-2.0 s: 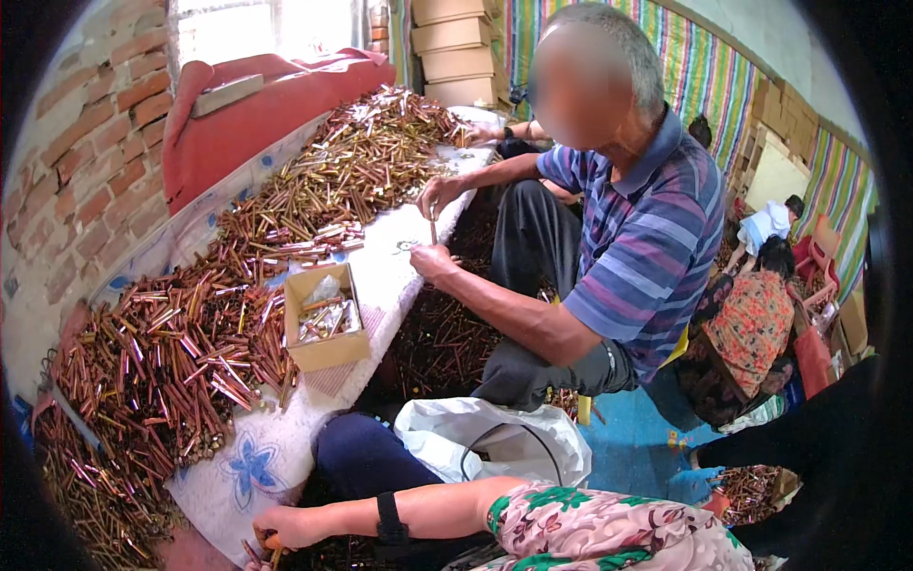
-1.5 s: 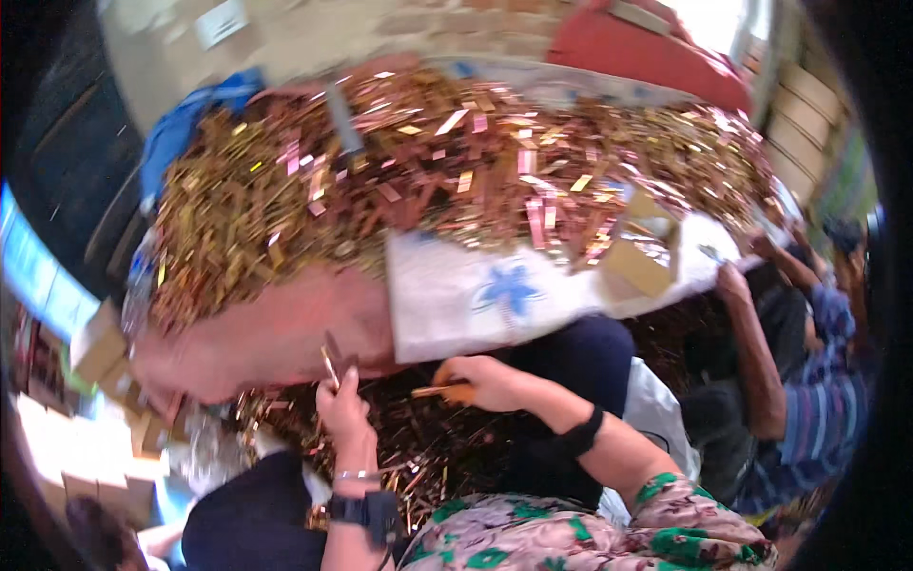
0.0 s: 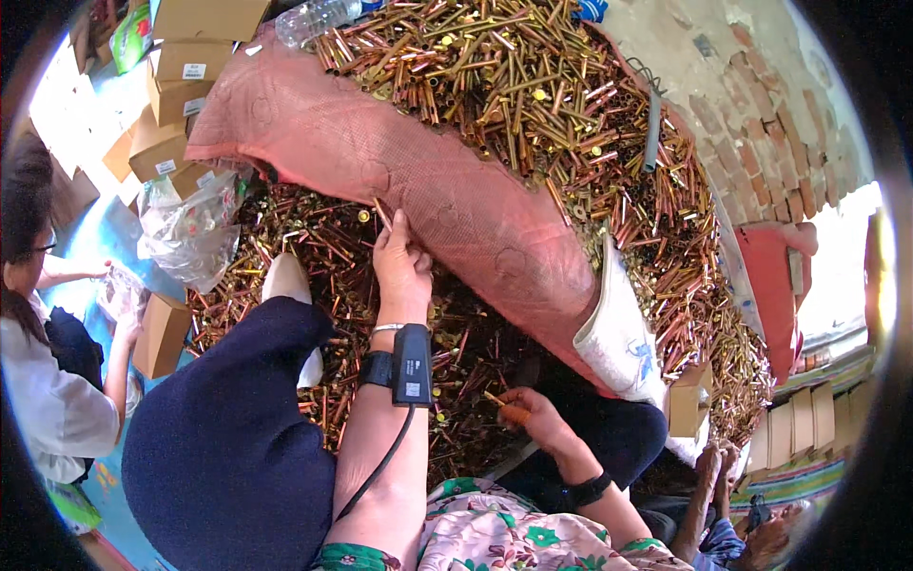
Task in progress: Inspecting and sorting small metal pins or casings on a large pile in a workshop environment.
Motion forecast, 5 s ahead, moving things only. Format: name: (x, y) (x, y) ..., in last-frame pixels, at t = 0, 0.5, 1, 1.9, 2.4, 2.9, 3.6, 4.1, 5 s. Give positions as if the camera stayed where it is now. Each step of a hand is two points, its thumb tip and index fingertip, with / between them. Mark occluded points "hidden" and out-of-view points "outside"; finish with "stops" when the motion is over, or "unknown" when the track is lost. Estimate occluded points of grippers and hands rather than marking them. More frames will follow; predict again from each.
pink cloth table cover: (407, 178) (406, 164) (416, 162) (447, 108) (462, 113) (475, 114) (470, 116) stops
bolt with copper-colored sleeve: (384, 217) (399, 208) (419, 208) (590, 118) (615, 141) (624, 150) (613, 161) (612, 168) (607, 170)
left hand: (399, 212)/(399, 220) (421, 201)/(398, 192) (445, 210)/(432, 201) (568, 146)/(537, 96) (587, 170)/(563, 103) (603, 175)/(573, 110) (592, 184)/(569, 122) (591, 192)/(567, 127) (584, 190)/(564, 137)
right hand: (501, 408)/(498, 401) (499, 413)/(496, 407) (498, 416)/(495, 409) (510, 432)/(497, 414) (500, 433)/(488, 417) (498, 435)/(487, 420) (493, 431)/(484, 418) (487, 424)/(480, 412) (482, 423)/(477, 413)

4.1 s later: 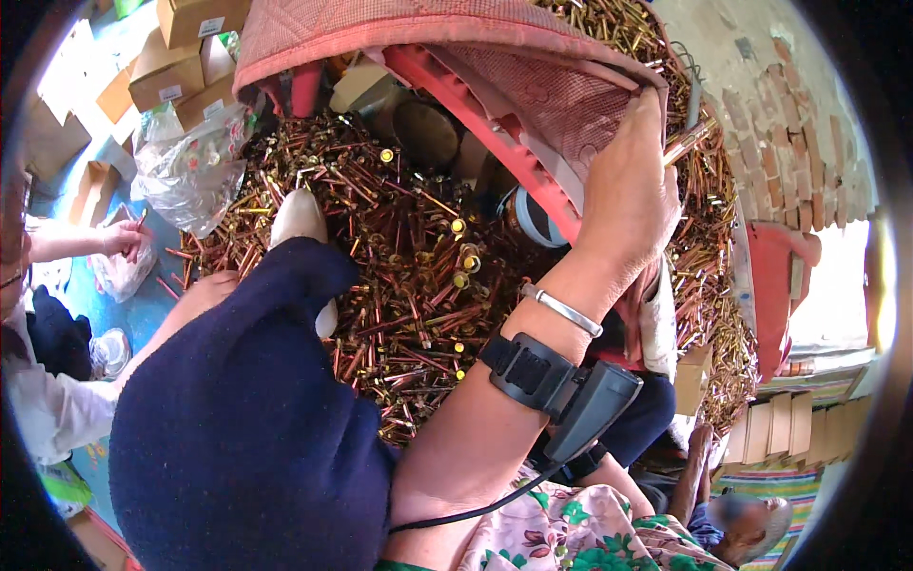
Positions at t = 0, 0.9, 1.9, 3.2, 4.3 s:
pink cloth table cover: (521, 60) (518, 64) (445, 143) stops
bolt with copper-colored sleeve: (686, 143) (683, 143) (663, 205) (596, 244) (575, 216)
gold metal sleeve: hidden hidden (602, 339) (634, 236) (604, 200)
left hand: (662, 160)/(649, 93) (657, 157)/(647, 102) (660, 225)/(657, 230) (596, 259)/(592, 261) (575, 222)/(573, 232)
right hand: (505, 386)/(496, 373) (500, 384)/(492, 374) (595, 352)/(584, 335) (623, 245)/(626, 235) (597, 214)/(602, 202)

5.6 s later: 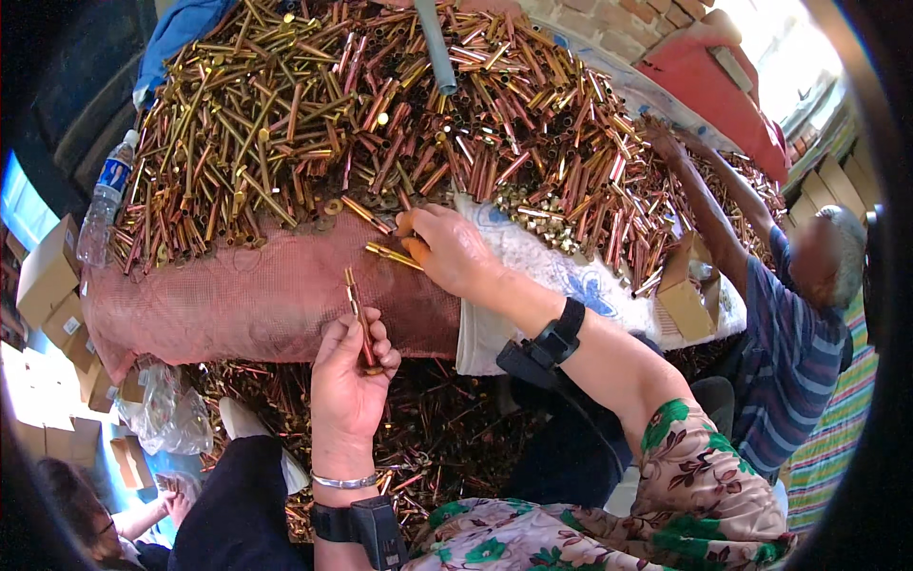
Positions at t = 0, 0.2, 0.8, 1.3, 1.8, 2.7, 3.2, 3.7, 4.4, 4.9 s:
bolt with copper-colored sleeve: (359, 321) (357, 320) (372, 308) (425, 318) (425, 323) (451, 330) (447, 339) (441, 355) (438, 361) (433, 360)
small hex nut: hidden hidden hidden hidden (498, 217) (476, 298) (468, 311) (460, 326) hidden hidden
left hand: (354, 322)/(367, 311) (354, 324)/(368, 314) (370, 323)/(381, 326) (418, 334)/(424, 341) (421, 336)/(427, 344) (446, 350)/(441, 352) (438, 357)/(433, 359) (432, 369)/(436, 373) (431, 370)/(433, 378) (423, 373)/(427, 379)
right hand: (412, 239)/(409, 228) (413, 244)/(411, 235) (411, 263)/(413, 247) (509, 212)/(510, 203) (501, 227)/(505, 215) (477, 310)/(466, 288) (467, 322)/(462, 302) (459, 337)/(460, 322) (450, 337)/(457, 329) (457, 334)/(457, 331)

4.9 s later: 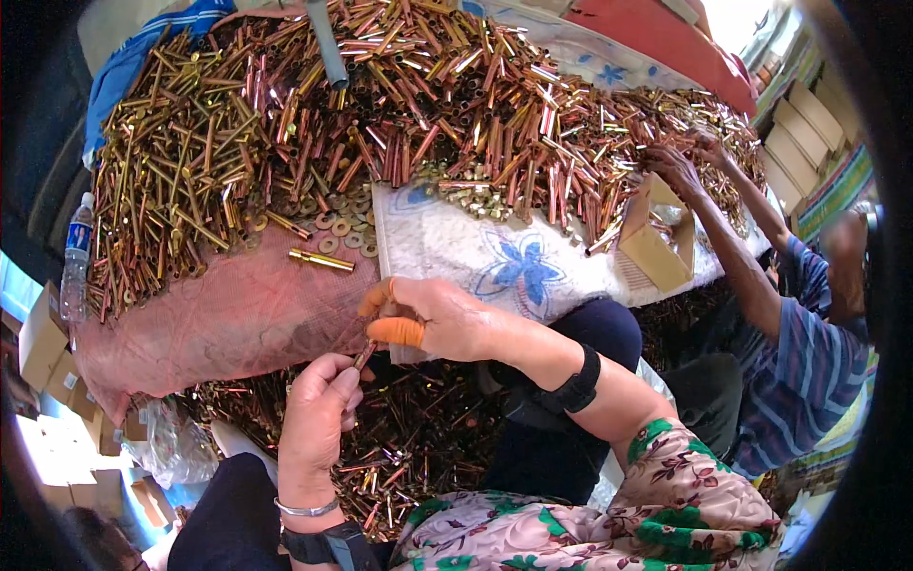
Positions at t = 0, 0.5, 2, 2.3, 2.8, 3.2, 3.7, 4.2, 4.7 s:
copper-colored metal sleeve: hidden hidden (460, 201) (433, 191) (422, 212) (423, 211) (438, 198) (486, 174) (437, 202)
left hand: (355, 370)/(362, 375) (361, 371)/(369, 376) (331, 287)/(318, 258) (336, 276)/(326, 244) (279, 220)/(273, 203) (293, 214)/(288, 202) (333, 229)/(328, 213) (364, 244)/(359, 223) (359, 251)/(356, 247)
right hand: (373, 327)/(381, 323) (374, 329)/(390, 326) (463, 211)/(472, 204) (433, 211)/(441, 201) (428, 226)/(438, 219) (429, 227)/(436, 217) (442, 210)/(446, 203) (482, 190)/(488, 182) (458, 215)/(455, 206)

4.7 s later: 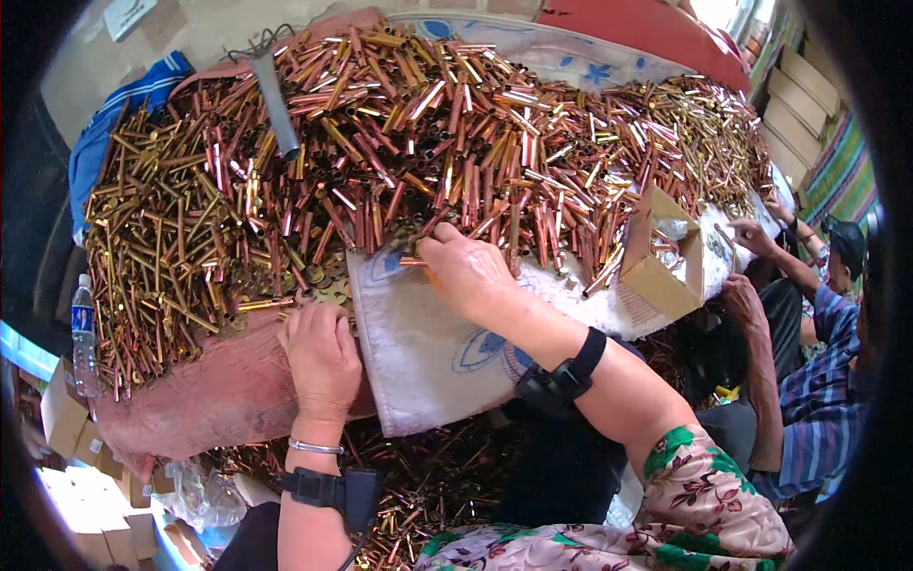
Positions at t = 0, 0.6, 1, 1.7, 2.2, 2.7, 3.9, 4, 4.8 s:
copper-colored metal sleeve: (418, 261) (413, 274) (399, 279) (416, 275) (416, 275) (416, 275) (416, 275) (416, 275) (381, 290)
brass-colored bolt: hidden hidden hidden hidden hidden (226, 324) (338, 374) (334, 364) (362, 370)
left hand: (344, 323)/(340, 319) (331, 327)/(325, 319) (349, 326)/(335, 315) (366, 321)/(356, 312) (206, 337)/(204, 319) (240, 335)/(238, 321) (332, 378)/(345, 362) (336, 380)/(348, 372) (367, 398)/(376, 392)
right hand: (444, 270)/(439, 260) (438, 277)/(430, 270) (413, 289)/(418, 276) (378, 323)/(372, 301) (384, 322)/(384, 314) (381, 309)/(380, 304) (380, 386)/(361, 377) (397, 352)/(382, 343) (381, 302)/(378, 290)

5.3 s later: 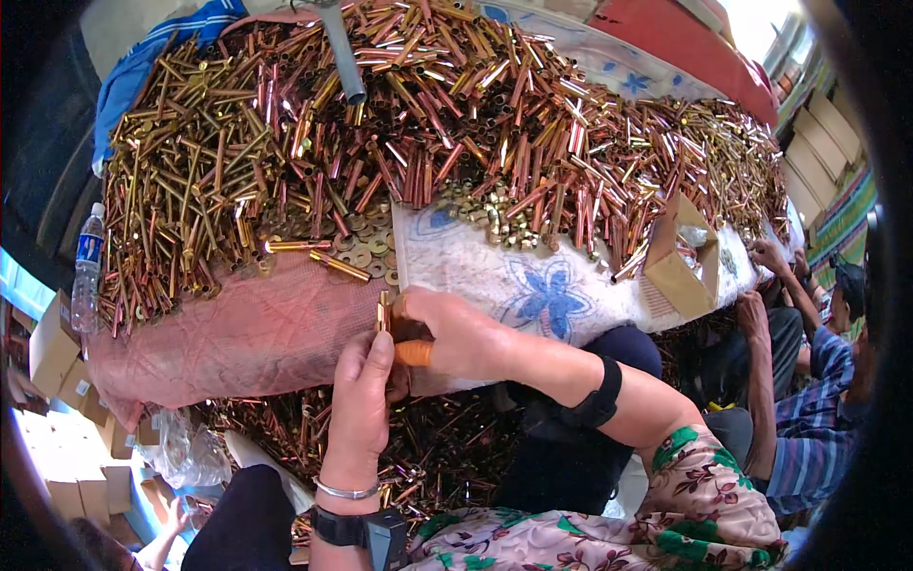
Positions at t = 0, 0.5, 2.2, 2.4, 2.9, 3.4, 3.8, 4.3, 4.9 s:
copper-colored metal sleeve: (384, 318) (351, 319) (379, 327) (391, 326) (397, 333) (403, 339) (398, 368) (400, 376) (392, 380)
brass-colored bolt: (384, 328) (353, 331) (377, 333) (389, 332) (395, 337) (402, 341) (397, 370) (398, 378) (391, 381)
small hex nut: hidden hidden (411, 278) (402, 299) (411, 307) (420, 315) (414, 342) hidden hidden
left hand: (379, 335)/(391, 333) (353, 333)/(363, 337) (374, 341)/(383, 350) (385, 346)/(395, 353) (413, 343)/(409, 337) (401, 351)/(396, 356) (399, 380)/(404, 396) (398, 390)/(389, 392) (390, 394)/(383, 390)
right hand: (399, 333)/(397, 309) (386, 277)/(388, 262) (419, 281)/(410, 270) (410, 303)/(403, 292) (434, 298)/(436, 291) (421, 303)/(414, 299) (413, 334)/(409, 326) (407, 337)/(410, 335) (395, 351)/(408, 353)

